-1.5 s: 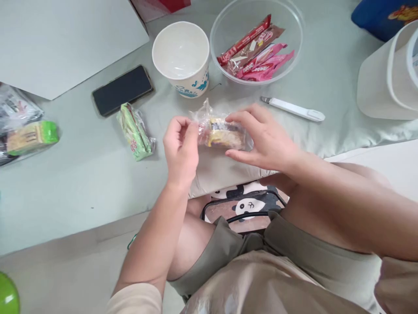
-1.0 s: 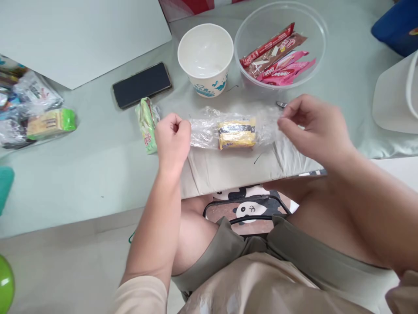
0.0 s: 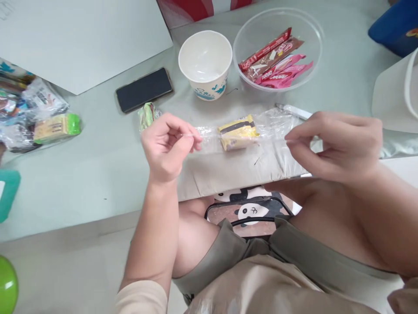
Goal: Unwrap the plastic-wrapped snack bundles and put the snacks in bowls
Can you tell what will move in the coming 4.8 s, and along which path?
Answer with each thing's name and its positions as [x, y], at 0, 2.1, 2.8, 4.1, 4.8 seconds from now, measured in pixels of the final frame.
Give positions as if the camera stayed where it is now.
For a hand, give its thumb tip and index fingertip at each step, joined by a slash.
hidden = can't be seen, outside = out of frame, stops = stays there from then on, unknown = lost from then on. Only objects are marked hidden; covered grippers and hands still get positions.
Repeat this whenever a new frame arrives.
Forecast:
yellow snack packets: [238, 133] hidden [255, 23] stops
clear plastic wrap sheet: [243, 135] [242, 160] [242, 172] [249, 126] [235, 131]
left hand: [194, 132]/[190, 141] [198, 133]/[204, 135] [208, 133]/[212, 134] [190, 102]/[186, 115] [198, 118]/[196, 120]

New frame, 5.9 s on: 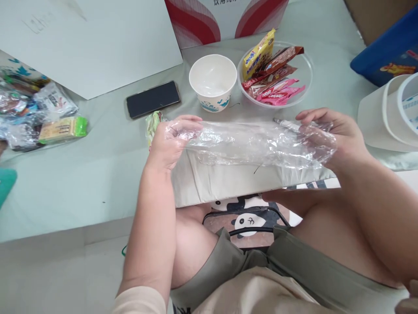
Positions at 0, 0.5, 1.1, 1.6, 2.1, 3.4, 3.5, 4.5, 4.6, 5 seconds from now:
clear plastic wrap sheet: [248, 142] [246, 140] [248, 142] [244, 136] [246, 135] [250, 134] [250, 133] [245, 152] [244, 151] [246, 143]
left hand: [199, 136]/[199, 131] [197, 129]/[198, 134] [185, 119]/[197, 124] [200, 132]/[196, 115] [208, 128]/[198, 107] [246, 147]/[240, 136] [243, 144]/[237, 139] [239, 151]/[234, 129] [240, 153]/[231, 117] [239, 146]/[238, 141]
right hand: [292, 132]/[305, 127] [291, 135]/[301, 131] [316, 115]/[305, 136] [287, 137]/[291, 115] [294, 132]/[297, 125] [256, 142]/[258, 138] [259, 141]/[257, 135] [267, 147]/[279, 114] [257, 152]/[270, 114] [259, 149]/[255, 138]

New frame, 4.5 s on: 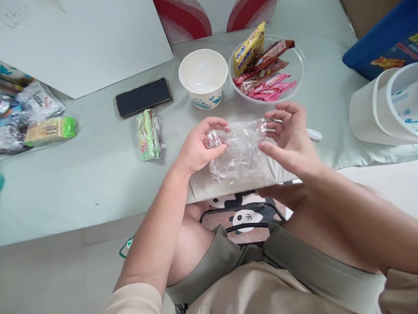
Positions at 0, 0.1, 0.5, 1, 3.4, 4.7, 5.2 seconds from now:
clear plastic wrap sheet: [238, 149] [236, 149] [238, 141] [241, 147] hidden [198, 91] [198, 91]
green and red snack packets: [148, 134] [148, 134] [148, 134] [148, 134] [148, 134] [238, 139] [221, 133]
clear plastic wrap sheet: [152, 135] [152, 135] [152, 135] [152, 135] [152, 135] [240, 142] [223, 135]
white utility knife: [312, 133] [312, 133] [312, 133] [312, 133] [312, 133] [292, 126] [255, 148]
left hand: [231, 148]/[226, 126] [232, 150]/[222, 115] [231, 143]/[231, 139] [210, 131]/[215, 139] [113, 110]/[116, 121] [246, 146]/[235, 132] [228, 137]/[221, 125]
right hand: [259, 144]/[270, 110] [249, 149]/[262, 110] [250, 146]/[247, 135] [267, 129]/[258, 140] unknown

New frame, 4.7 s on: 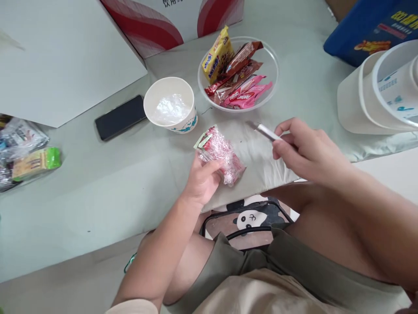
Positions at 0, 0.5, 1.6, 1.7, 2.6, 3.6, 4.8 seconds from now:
green and red snack packets: [217, 154] [197, 153] [206, 161] [209, 159] [207, 161] [205, 172] [209, 179]
clear plastic wrap sheet: [220, 157] [199, 154] [207, 161] [211, 159] [213, 158] [206, 164] [182, 176]
white utility knife: [271, 135] [238, 161] [277, 127] stops
left hand: [226, 161]/[216, 145] [204, 156]/[198, 142] [210, 162]/[207, 161] [193, 157]/[195, 160] [168, 161]/[156, 145] [169, 157]/[174, 158] [152, 147]/[156, 152]
right hand: [273, 144]/[267, 140] [242, 167]/[237, 169] [228, 172]/[213, 162] [240, 166]/[223, 156] [259, 154]/[259, 145] [218, 182]/[206, 174] [212, 186]/[211, 169]

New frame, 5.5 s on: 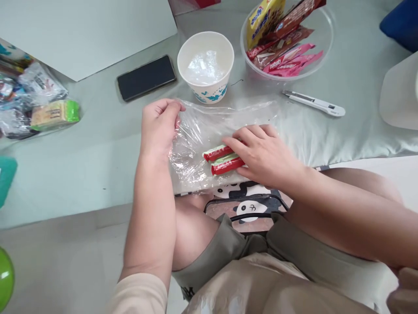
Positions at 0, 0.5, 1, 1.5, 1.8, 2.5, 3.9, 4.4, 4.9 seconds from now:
green and red snack packets: [227, 158] [237, 166] [256, 117] [284, 46] [279, 44] [291, 38] stops
clear plastic wrap sheet: [212, 140] [217, 143] [232, 145] [237, 145] [237, 144] [228, 147] [261, 133] [256, 128] [251, 132]
left hand: [178, 107]/[183, 111] [172, 108]/[176, 111] [186, 110]/[190, 115] [190, 110]/[194, 116] [193, 111]/[197, 117] [193, 123]/[196, 129] [202, 134]/[197, 127] [199, 121]/[197, 114] [190, 106]/[185, 107]
right hand: [239, 159]/[227, 145] [246, 156]/[237, 157] unknown

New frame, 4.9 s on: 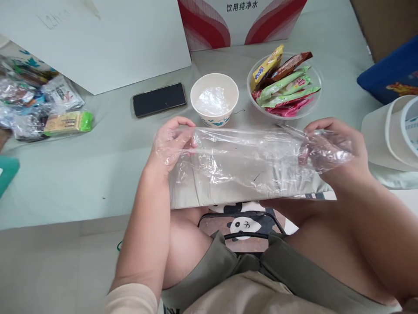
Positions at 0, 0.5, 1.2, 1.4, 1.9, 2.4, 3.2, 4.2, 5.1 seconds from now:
clear plastic wrap sheet: [251, 160] [254, 149] [235, 153] [233, 170] [252, 150] [247, 152] [242, 158] [241, 164] [230, 151]
left hand: [200, 132]/[195, 131] [181, 125]/[186, 134] [195, 151]/[196, 120] [202, 166]/[211, 134] [210, 137]/[214, 126] [231, 153]/[234, 150] [235, 159]/[226, 130] [230, 166]/[229, 156] [225, 155]/[228, 143]
right hand: [293, 141]/[305, 137] [337, 126]/[335, 133] [292, 154]/[290, 137] [282, 150]/[280, 138] [245, 158]/[252, 157] [259, 150]/[254, 152] [252, 154]/[261, 123] [256, 151]/[255, 142] [235, 155]/[240, 142]

